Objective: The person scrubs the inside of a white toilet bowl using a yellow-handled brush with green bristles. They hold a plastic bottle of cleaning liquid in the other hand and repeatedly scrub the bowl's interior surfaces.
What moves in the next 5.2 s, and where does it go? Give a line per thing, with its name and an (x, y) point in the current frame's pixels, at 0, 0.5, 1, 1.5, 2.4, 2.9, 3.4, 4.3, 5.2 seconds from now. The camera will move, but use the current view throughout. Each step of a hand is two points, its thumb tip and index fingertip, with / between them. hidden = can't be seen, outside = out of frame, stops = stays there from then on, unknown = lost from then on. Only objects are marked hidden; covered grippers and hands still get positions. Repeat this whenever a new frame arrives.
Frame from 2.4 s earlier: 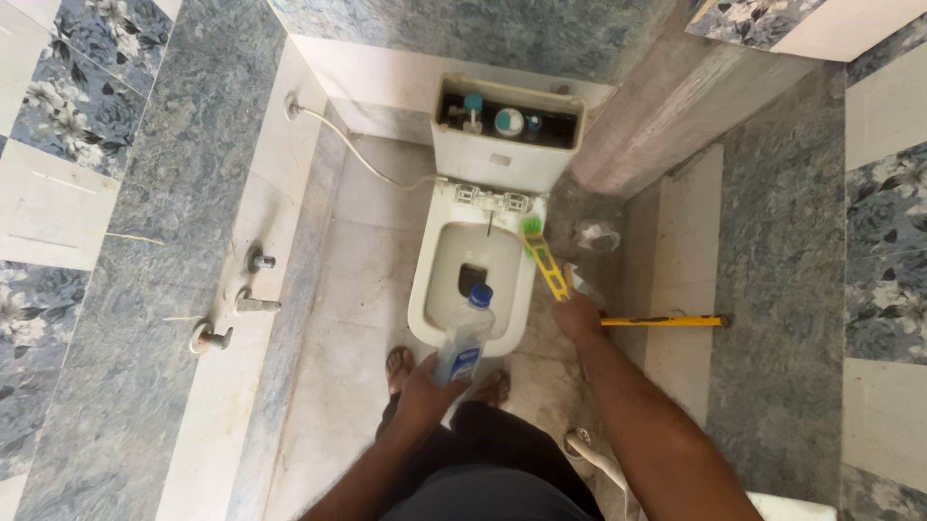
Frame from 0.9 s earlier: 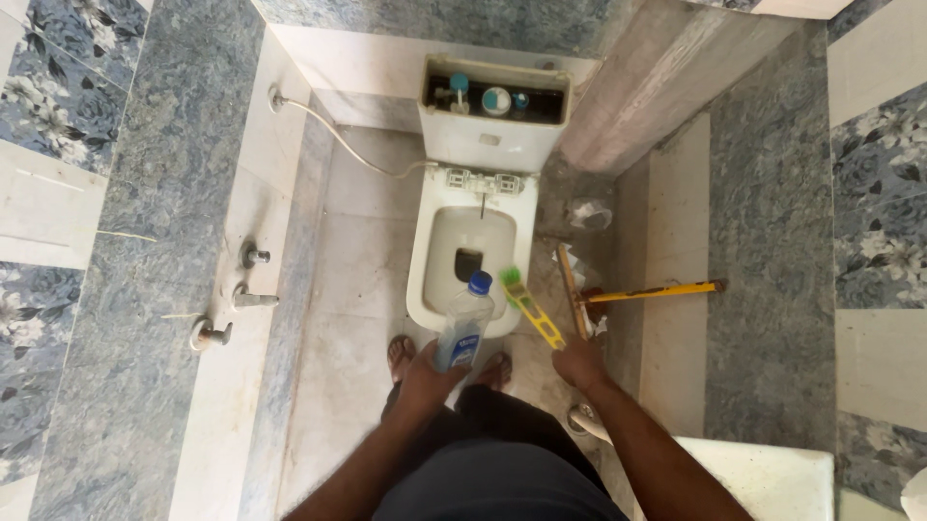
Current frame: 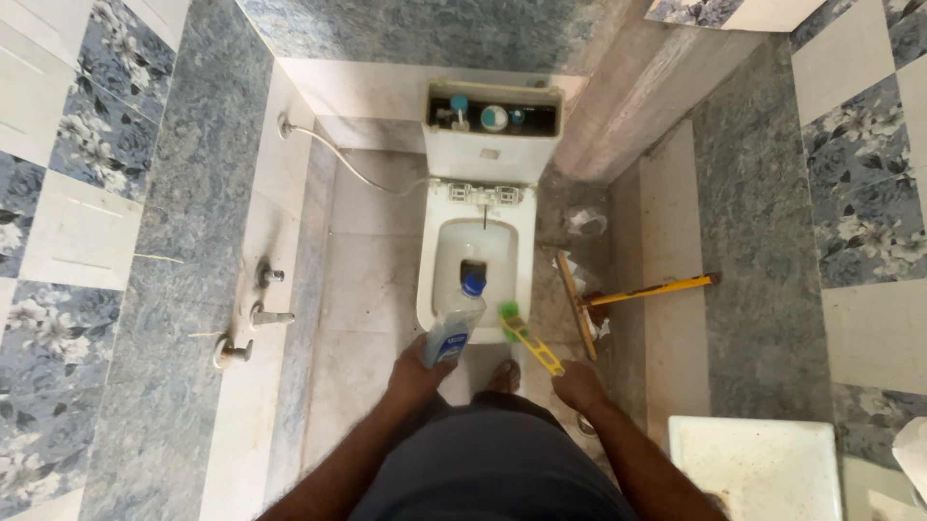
yellow toilet brush with green bristles: (533, 342) (509, 347) (495, 342) (479, 340) (455, 332) (440, 287) (437, 220) (445, 288) (474, 342)
clear plastic bottle with blue cap: (453, 327) (431, 320) (411, 309) (400, 310) (380, 302) (367, 297) (358, 296) (362, 298) (394, 311)
left hand: (452, 362)/(440, 340) (420, 357)/(409, 329) (396, 346)/(389, 317) (382, 343)/(379, 316) (368, 339)/(366, 312) (360, 332)/(356, 310) (354, 325)/(347, 307) (354, 330)/(351, 311) (380, 346)/(376, 319)
right hand: (554, 376)/(561, 363) (535, 382)/(539, 380) (511, 376)/(517, 377) (481, 374)/(494, 379) (467, 363)/(475, 356) (453, 331)/(470, 314) (449, 253)/(457, 250) (460, 326)/(474, 311) (485, 380)/(491, 381)

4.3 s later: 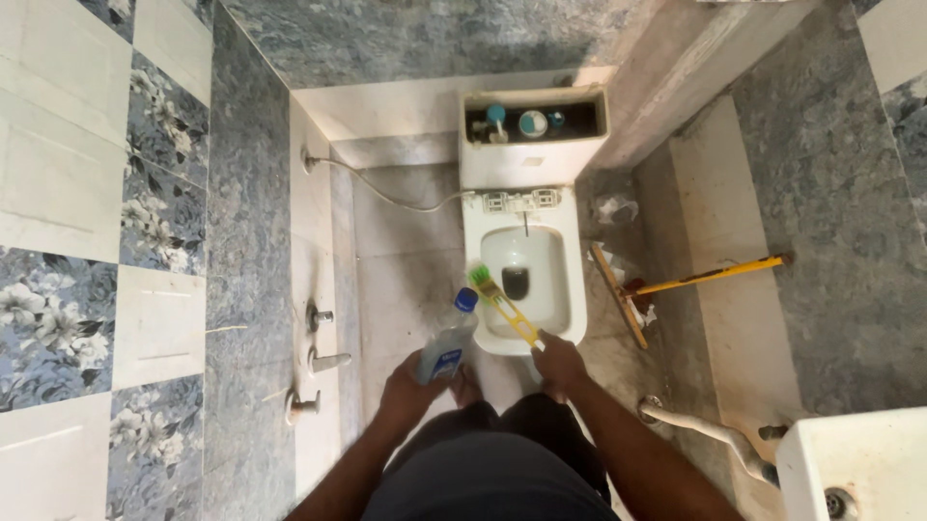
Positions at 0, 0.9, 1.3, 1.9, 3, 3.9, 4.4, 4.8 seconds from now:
yellow toilet brush with green bristles: (508, 310) (549, 362) (573, 364) (600, 357) (617, 299) (608, 241) (600, 235) (581, 235)
clear plastic bottle with blue cap: (446, 342) (479, 350) (491, 357) (501, 355) (542, 342) (546, 336) stops
left hand: (447, 379)/(435, 357) (474, 390)/(460, 360) (485, 400)/(472, 365) (496, 397)/(480, 363) (550, 382)/(519, 353) (559, 373)/(528, 354) stops
right hand: (533, 348)/(542, 330) (571, 402)/(574, 400) (598, 408)/(607, 389) (619, 399)/(629, 384) (640, 331)/(642, 317) (630, 271)/(632, 262) (620, 281)/(619, 273) (608, 280)/(603, 267)

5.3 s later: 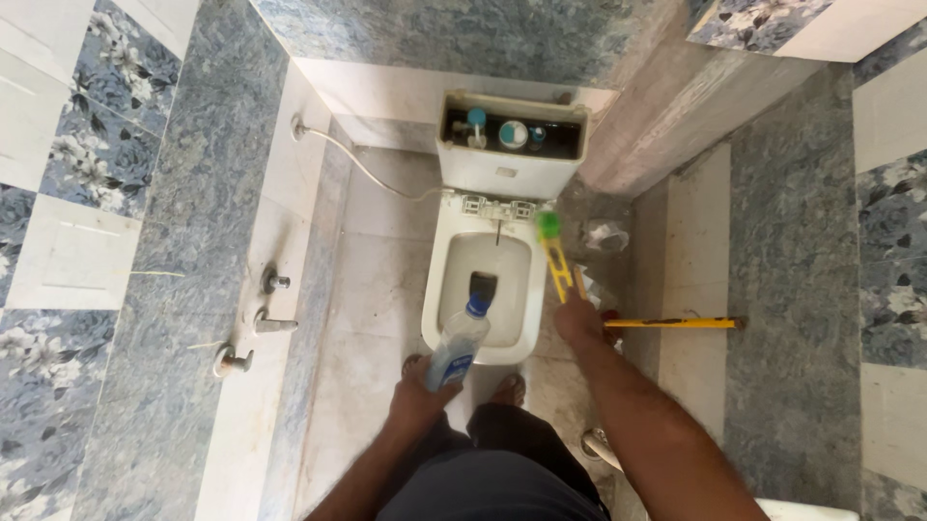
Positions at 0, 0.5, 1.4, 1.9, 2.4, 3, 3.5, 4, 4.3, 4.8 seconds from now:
yellow toilet brush with green bristles: (558, 260) (561, 262) (555, 274) (558, 307) (553, 342) (546, 374) (543, 391) (529, 391) (516, 389) (480, 373)
clear plastic bottle with blue cap: (458, 347) (462, 344) (463, 342) (464, 347) (472, 353) (474, 369) (464, 364) (438, 351) (421, 350) (394, 345)
left hand: (458, 384)/(436, 358) (462, 385)/(443, 359) (462, 385)/(448, 359) (464, 389)/(446, 361) (471, 398)/(452, 366) (469, 414)/(448, 377) (461, 410)/(443, 376) (431, 399)/(417, 368) (413, 398)/(403, 366) (384, 387)/(376, 356)
right hand: (565, 306)/(569, 289) (562, 307)/(567, 307) (573, 323)/(577, 303) (576, 360)/(579, 338) (569, 393)/(572, 370) (565, 427)/(568, 401) (564, 445)/(569, 416) (545, 444)/(554, 419) (529, 439)/(540, 419) (487, 419)/(496, 410)

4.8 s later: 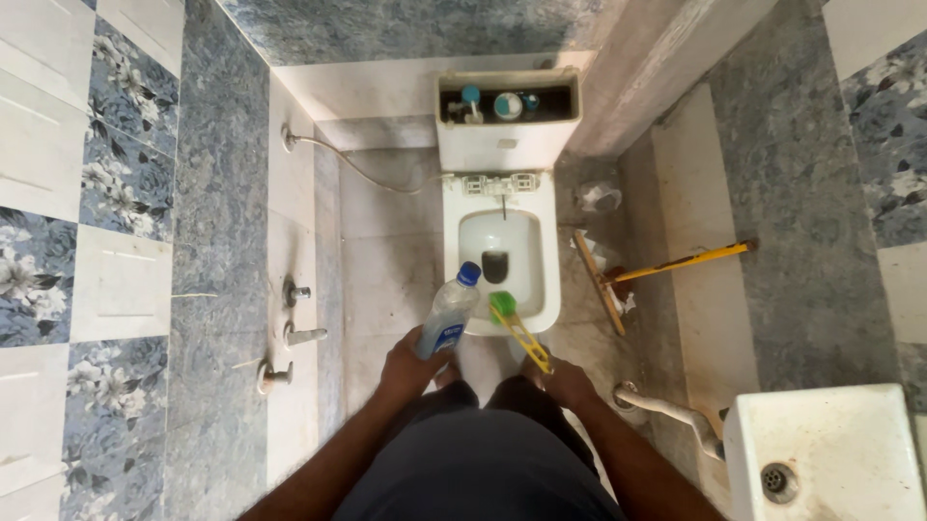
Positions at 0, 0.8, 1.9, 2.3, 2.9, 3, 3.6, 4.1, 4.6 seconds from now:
yellow toilet brush with green bristles: (521, 334) (504, 315) (523, 293) (527, 264) (505, 295) (505, 292) (482, 256) (501, 292) (530, 306)
clear plastic bottle with blue cap: (448, 314) (428, 316) (445, 305) (445, 301) (447, 313) (448, 316) (446, 317) (446, 313) (453, 314)
left hand: (449, 353)/(431, 329) (425, 346)/(409, 324) (445, 329)/(431, 312) (449, 323)/(440, 309) (455, 332)/(442, 320) (456, 338)/(441, 324) (454, 340)/(438, 327) (454, 338)/(437, 326) (456, 350)/(437, 326)
right hand: (539, 375)/(544, 366) (519, 351)/(522, 350) (534, 331)/(540, 321) (536, 303)/(546, 298) (538, 314)/(533, 308) (541, 317)/(534, 303) (495, 288)/(490, 278) (524, 309)/(529, 316) (555, 334)/(557, 330)

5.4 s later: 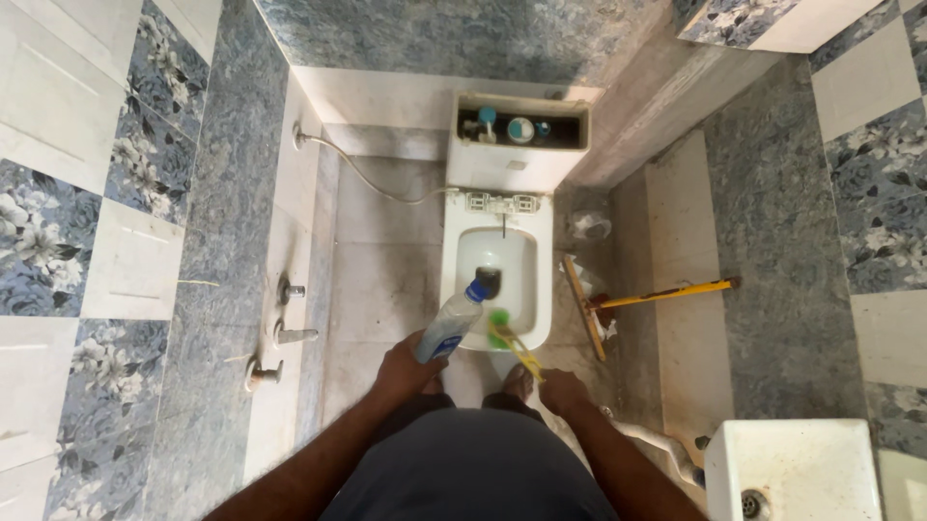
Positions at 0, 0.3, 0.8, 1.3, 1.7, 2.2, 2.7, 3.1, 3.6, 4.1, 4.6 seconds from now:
yellow toilet brush with green bristles: (517, 349) (511, 351) (527, 356) (526, 357) (546, 354) (582, 343) (583, 328) (584, 310) (588, 286) (591, 267) (584, 251)
clear plastic bottle with blue cap: (450, 326) (446, 327) (449, 329) (456, 332) (468, 336) (515, 346) (527, 351) stops
left hand: (445, 362)/(432, 330) (434, 365)/(426, 338) (439, 365)/(429, 336) (446, 369)/(435, 339) (463, 374)/(448, 348) (524, 383)/(499, 359) (535, 388)/(509, 363) (537, 390)/(512, 367) (536, 390)/(513, 367) (538, 385)/(514, 364) (536, 382)/(513, 361)
right hand: (543, 383)/(542, 378) (537, 390)/(534, 388) (540, 399)/(538, 390) (545, 404)/(545, 386) (572, 396)/(568, 376) (611, 383)/(605, 364) (618, 368)/(610, 351) (613, 348)/(612, 337) (612, 326)/(612, 313) (603, 303)/(606, 295) (595, 284)/(600, 278)

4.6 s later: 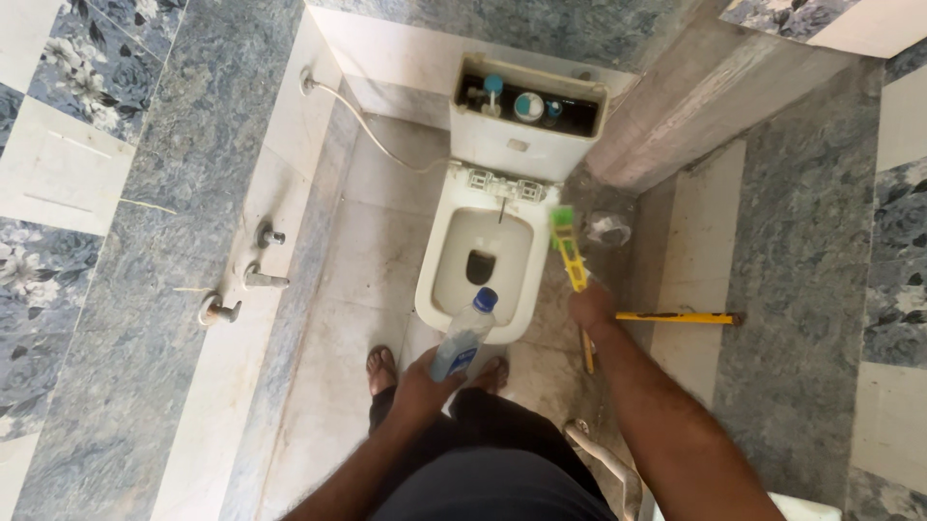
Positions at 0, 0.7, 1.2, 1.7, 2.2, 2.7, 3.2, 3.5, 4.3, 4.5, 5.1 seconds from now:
yellow toilet brush with green bristles: (571, 252) (553, 241) (540, 239) (533, 245) (551, 256) (559, 282) (551, 310) (545, 331) (515, 366) (508, 365) (474, 357)
clear plastic bottle with blue cap: (463, 339) (455, 337) (456, 339) (453, 338) (454, 337) (459, 338) (455, 342) (452, 340) (400, 336) (390, 331) (370, 320)
left hand: (463, 376)/(449, 349) (457, 376)/(443, 350) (458, 375)/(443, 350) (455, 376)/(439, 352) (457, 374)/(443, 350) (459, 375)/(444, 349) (456, 377)/(442, 350) (452, 381)/(434, 351) (388, 380)/(382, 346) (378, 372)/(371, 333) (346, 359)/(352, 325)
right hand: (573, 290)/(582, 284) (560, 279)/(565, 275) (545, 275)/(552, 281) (541, 278)/(552, 280) (559, 292)/(569, 294) (569, 325)/(573, 314) (560, 356)/(568, 349) (556, 377)/(569, 366) (520, 412)/(532, 402) (505, 411)/(518, 404) (470, 405)/(480, 400)

